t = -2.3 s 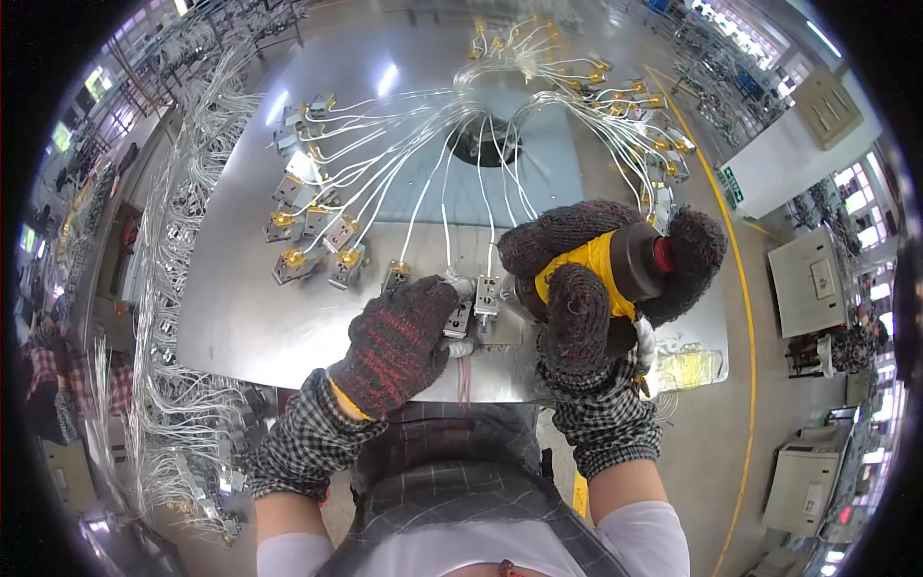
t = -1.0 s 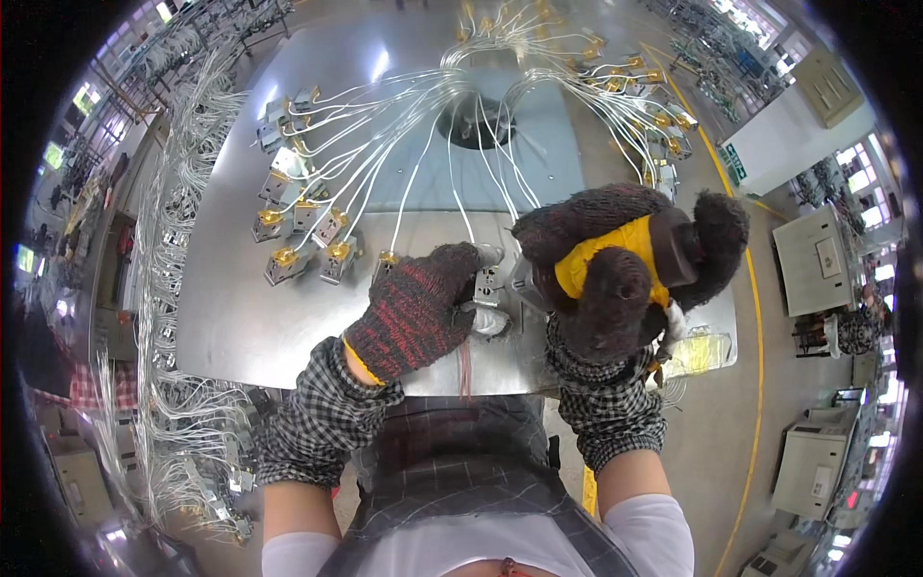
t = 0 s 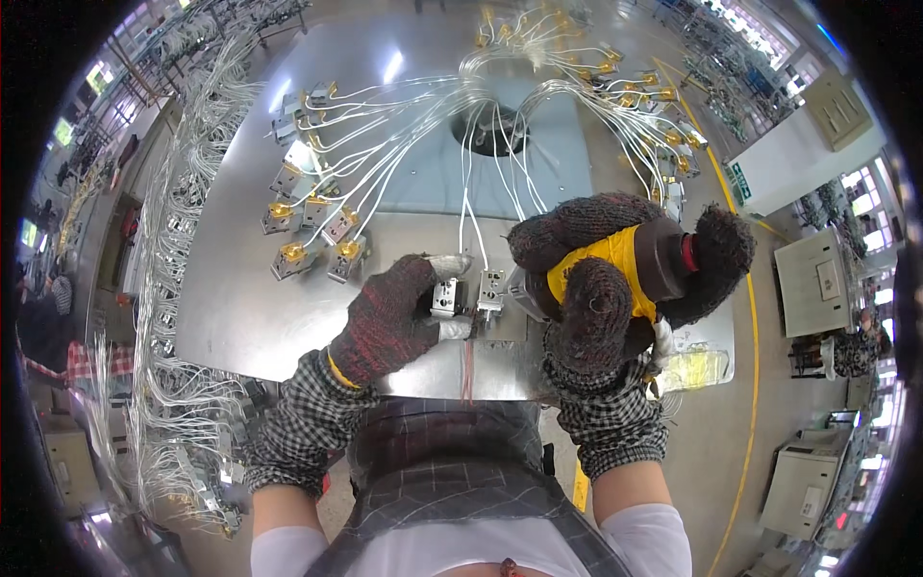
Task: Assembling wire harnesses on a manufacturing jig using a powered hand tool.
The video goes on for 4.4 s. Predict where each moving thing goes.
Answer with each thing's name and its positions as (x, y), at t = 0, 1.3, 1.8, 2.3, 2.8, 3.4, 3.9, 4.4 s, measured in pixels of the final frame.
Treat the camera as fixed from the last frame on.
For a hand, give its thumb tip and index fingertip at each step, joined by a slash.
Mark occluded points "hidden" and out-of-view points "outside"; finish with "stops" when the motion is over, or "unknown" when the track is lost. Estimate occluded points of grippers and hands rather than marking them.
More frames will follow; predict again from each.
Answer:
yellow-taped power screwdriver: (613, 270) (626, 264) (640, 271) (613, 281) (615, 268) (610, 272) (607, 271) (674, 262)
slim yellow hand tool wrapped in white tape: (660, 346) (675, 328) (695, 330) (661, 352) (660, 344) (656, 353) (655, 348) (721, 328)
metal thermostat with white lead: (448, 297) (453, 294) (484, 283) (491, 292) stops
metal thermostat with white lead: (293, 261) (293, 261) (293, 261) (293, 261) (305, 269) (442, 342) (446, 323) (498, 314)
left hand: (463, 328)/(459, 264) (484, 331)/(474, 257) (498, 326)/(491, 253) (468, 299)/(461, 222) (329, 292)/(305, 207) (454, 373)/(474, 299) (475, 361)/(461, 292) (516, 356)/(501, 275)
right hand: (512, 282)/(528, 228) (648, 253)/(623, 177) (651, 271)/(686, 204) (535, 280)/(567, 222) (547, 251)/(573, 215) (547, 263)/(558, 249) (547, 268)/(590, 215) (695, 255)/(742, 194)

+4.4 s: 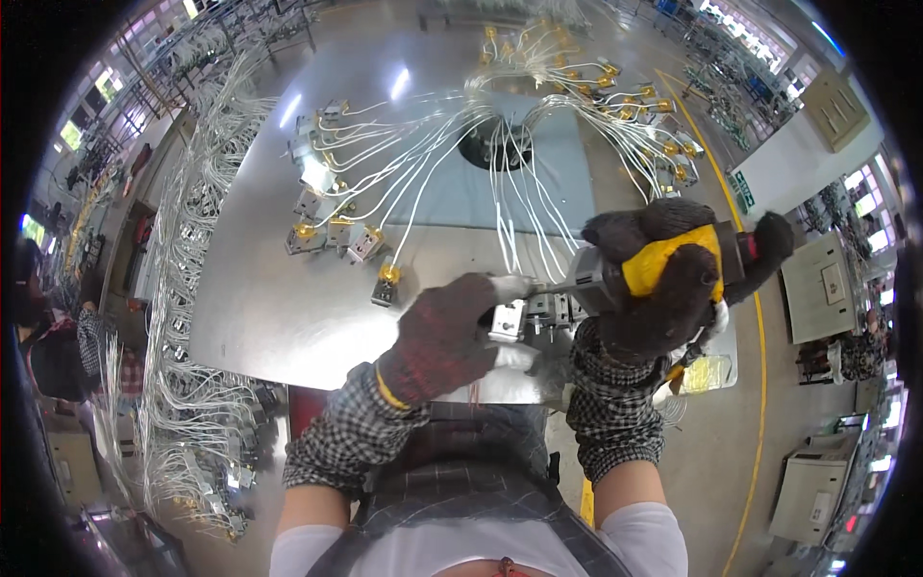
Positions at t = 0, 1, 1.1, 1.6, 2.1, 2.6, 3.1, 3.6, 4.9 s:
yellow-taped power screwdriver: (666, 265) (603, 274) (603, 273) (602, 278) (604, 278) (604, 279) (654, 258) (643, 271) (606, 273)
slim yellow hand tool wrapped in white tape: (712, 325) (649, 348) (651, 346) (649, 347) (650, 348) (650, 348) (704, 312) (692, 324) (658, 341)
metal thermostat with white lead: (506, 319) (497, 296) stops
metal thermostat with white lead: (385, 287) (428, 304) (433, 305) (451, 309) (452, 310) (457, 310) (494, 288) (502, 295) (499, 295)
metal thermostat with white lead: (365, 245) (365, 245) (365, 245) (365, 245) (365, 245) (365, 245) (365, 245) (365, 245) (383, 291)
left hand: (523, 360)/(509, 284) (415, 291)/(419, 243) (432, 302)/(438, 252) (463, 335)/(467, 278) (454, 336)/(469, 276) (458, 338)/(470, 274) (512, 330)/(508, 262) (495, 321)/(512, 266) (407, 307)/(392, 252)
right hand: (684, 256)/(729, 199) (525, 276)/(546, 231) (540, 269)/(561, 226) (539, 275)/(560, 228) (547, 275)/(572, 226) (528, 288)/(551, 240) (647, 263)/(717, 199) (665, 265)/(641, 207) (565, 262)/(588, 224)

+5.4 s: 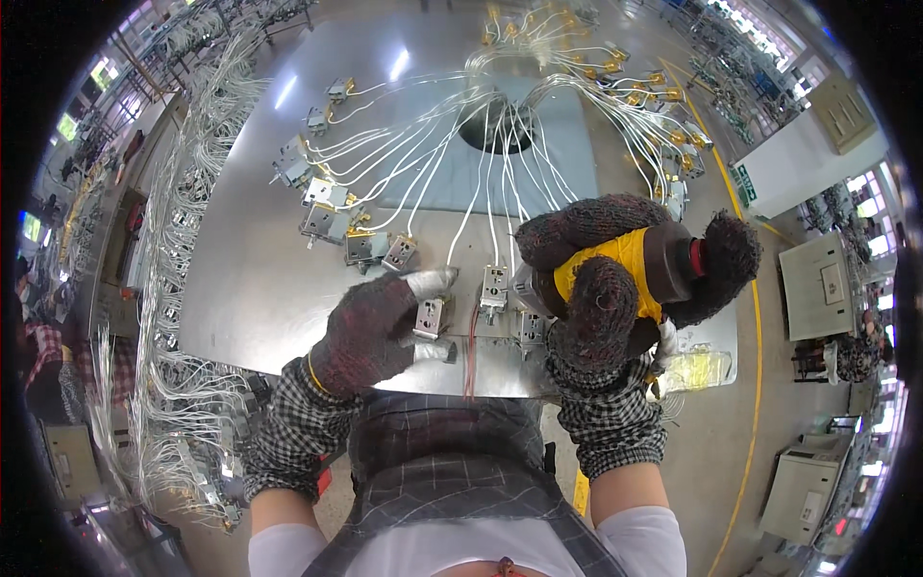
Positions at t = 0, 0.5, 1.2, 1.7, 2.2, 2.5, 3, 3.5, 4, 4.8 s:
yellow-taped power screwdriver: (614, 273) (614, 275) hidden hidden (653, 236) (624, 259) (609, 264) (614, 262) (609, 263) (661, 263)
slim yellow hand tool wrapped in white tape: (666, 345) (665, 346) (557, 353) (709, 233) (702, 309) (679, 332) (664, 338) (667, 338) (664, 337) (712, 328)
metal thermostat with white lead: (430, 316) (448, 314) (428, 323) (465, 302) (497, 284) (501, 288) (492, 290) stops
metal thermostat with white lead: (401, 252) (401, 252) (401, 252) (401, 252) (401, 252) (401, 252) (401, 252) (445, 237) (458, 283) (491, 281)
bunch of metal thermostats with white leads: hidden hidden (625, 282) (675, 215) (675, 195) (674, 174) stops
left hand: (447, 354)/(452, 282) (464, 352)/(462, 278) (412, 341)/(440, 292) (471, 344)/(476, 274) (508, 315)/(504, 255) (507, 319)/(503, 256) (365, 246)/(386, 197) (450, 245)/(440, 184) (467, 300)/(486, 243) (510, 321)/(504, 243)
right hand: (668, 265)/(624, 211) (660, 273)/(619, 215) (476, 326)/(496, 246) (669, 211)/(690, 172) (679, 215)/(756, 159) (605, 237)/(605, 186) (536, 266)/(565, 197) (528, 259)/(557, 209) (580, 254)/(605, 193) (693, 259)/(777, 220)

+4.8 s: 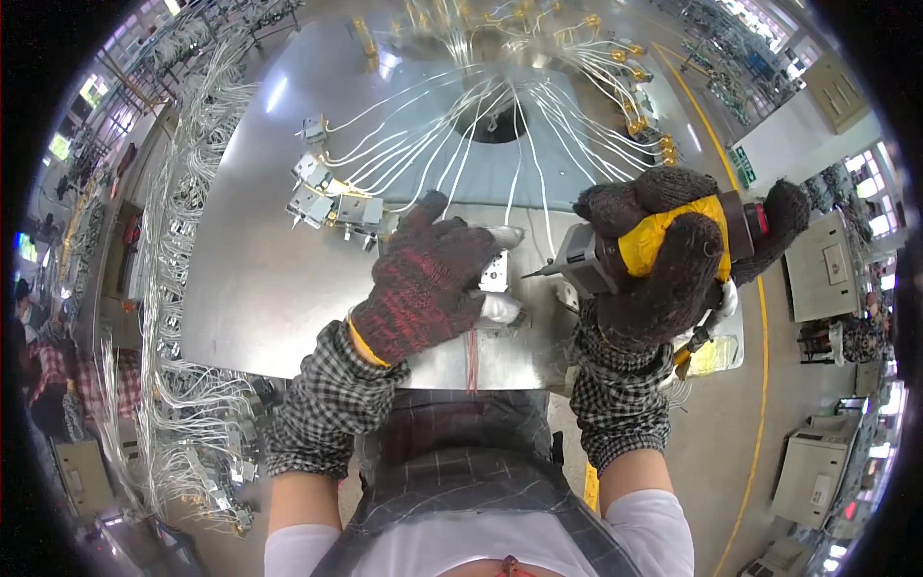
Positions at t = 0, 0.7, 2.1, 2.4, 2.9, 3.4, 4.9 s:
yellow-taped power screwdriver: (666, 242) (628, 250) (607, 247) (607, 243) (628, 230) (650, 211) (617, 244)
slim yellow hand tool wrapped in white tape: (721, 307) (686, 320) (666, 323) (669, 320) (689, 294) (711, 276) (671, 325)
metal thermostat with white lead: hidden hidden (455, 275) (455, 273) (459, 267) (492, 252) (496, 273)
metal thermostat with white lead: (359, 212) (359, 212) (359, 212) (359, 212) (359, 212) (359, 212) (411, 243)
left hand: (515, 310)/(506, 232) (490, 295)/(509, 243) (460, 300)/(474, 244) (456, 297)/(471, 241) (479, 297)/(482, 232) (514, 293)/(494, 223) (409, 268)/(402, 196)
right hand: (698, 237)/(779, 196) (604, 215)/(601, 176) (532, 241)/(568, 197) (558, 239)/(642, 178) (628, 209)/(732, 153) (669, 212)/(727, 158) (553, 243)/(581, 189)

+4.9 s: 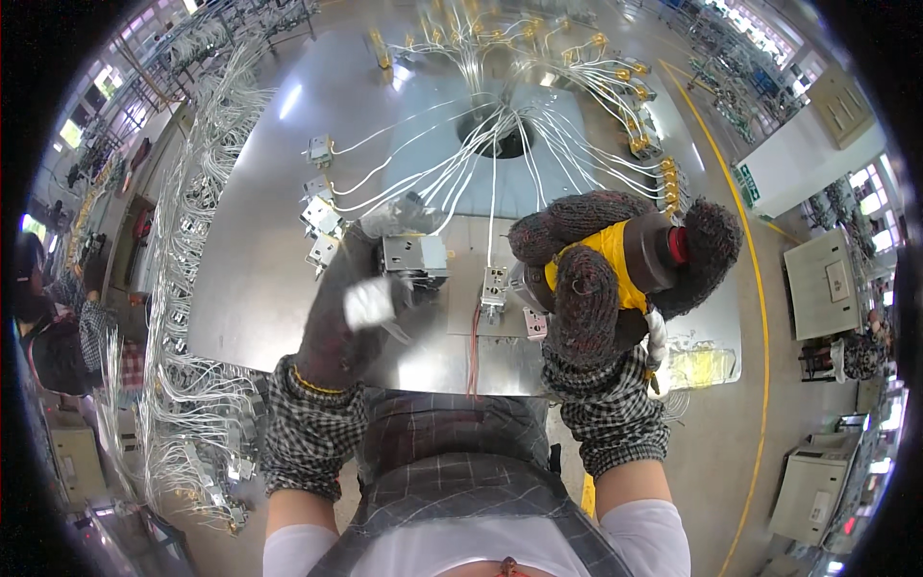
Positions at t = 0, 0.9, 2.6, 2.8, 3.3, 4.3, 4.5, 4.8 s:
metal thermostat with white lead: (414, 255) (455, 302) (489, 285) (489, 285) (489, 285) hidden hidden hidden
metal thermostat with white lead: hidden (378, 258) (439, 280) (437, 267) (435, 278) (497, 286) stops
left hand: (412, 278)/(408, 210) (469, 344)/(466, 264) (426, 320)/(443, 256) (447, 302)/(437, 240) (442, 300)/(449, 239) (489, 314)/(492, 261) (491, 310)/(496, 264) (500, 319)/(500, 256)
right hand: (545, 260)/(574, 209) (560, 266)/(587, 201) (519, 265)/(548, 212) (511, 265)/(532, 215) (512, 256)/(529, 209) (541, 256)/(554, 198) (549, 271)/(560, 200) (553, 279)/(581, 202)

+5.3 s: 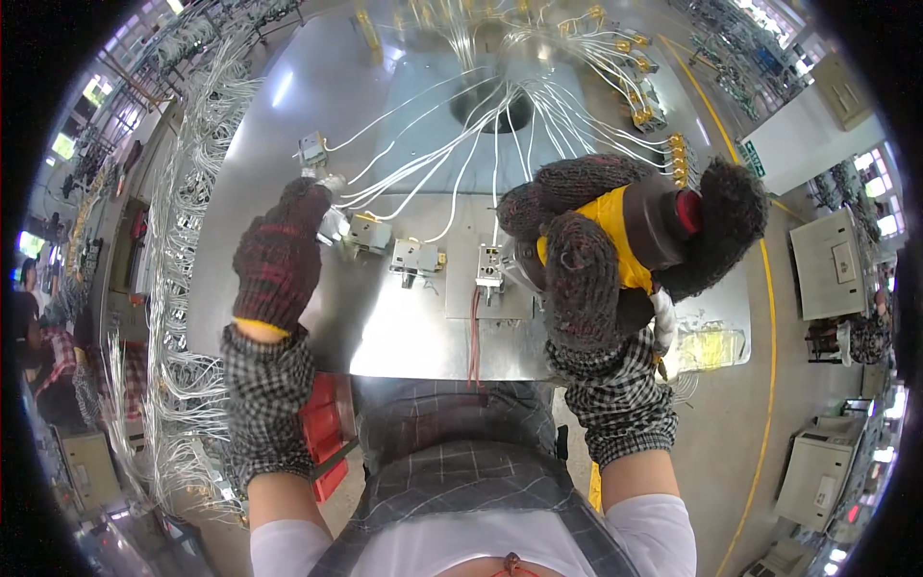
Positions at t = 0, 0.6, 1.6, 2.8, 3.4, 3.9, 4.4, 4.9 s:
yellow-taped power screwdriver: (611, 235) (608, 235) (612, 242) (615, 240) (610, 240) (612, 245) (609, 244) (643, 219)
slim yellow hand tool wrapped in white tape: (662, 320) (665, 317) (669, 322) (674, 318) (665, 323) (666, 326) (663, 328) (706, 284)
metal thermostat with white lead: (415, 258) (415, 241) (447, 280) (493, 270) stops
metal thermostat with white lead: (369, 232) (369, 232) (369, 232) (369, 232) (369, 232) (414, 221) (446, 271) (476, 259)
left hand: (310, 234)/(337, 183) (406, 245)/(413, 197) (461, 318)/(462, 239) (486, 299)/(503, 230) (328, 227)/(347, 164) (381, 214)/(412, 170) (457, 299)/(461, 237) (497, 302)/(487, 223)
right hand: (554, 235)/(542, 165) (524, 242)/(532, 175) (537, 244)/(559, 171) (534, 235)/(590, 161) (591, 207)/(552, 172) (538, 218)/(568, 154) (489, 236)/(510, 191) (668, 234)/(727, 185)

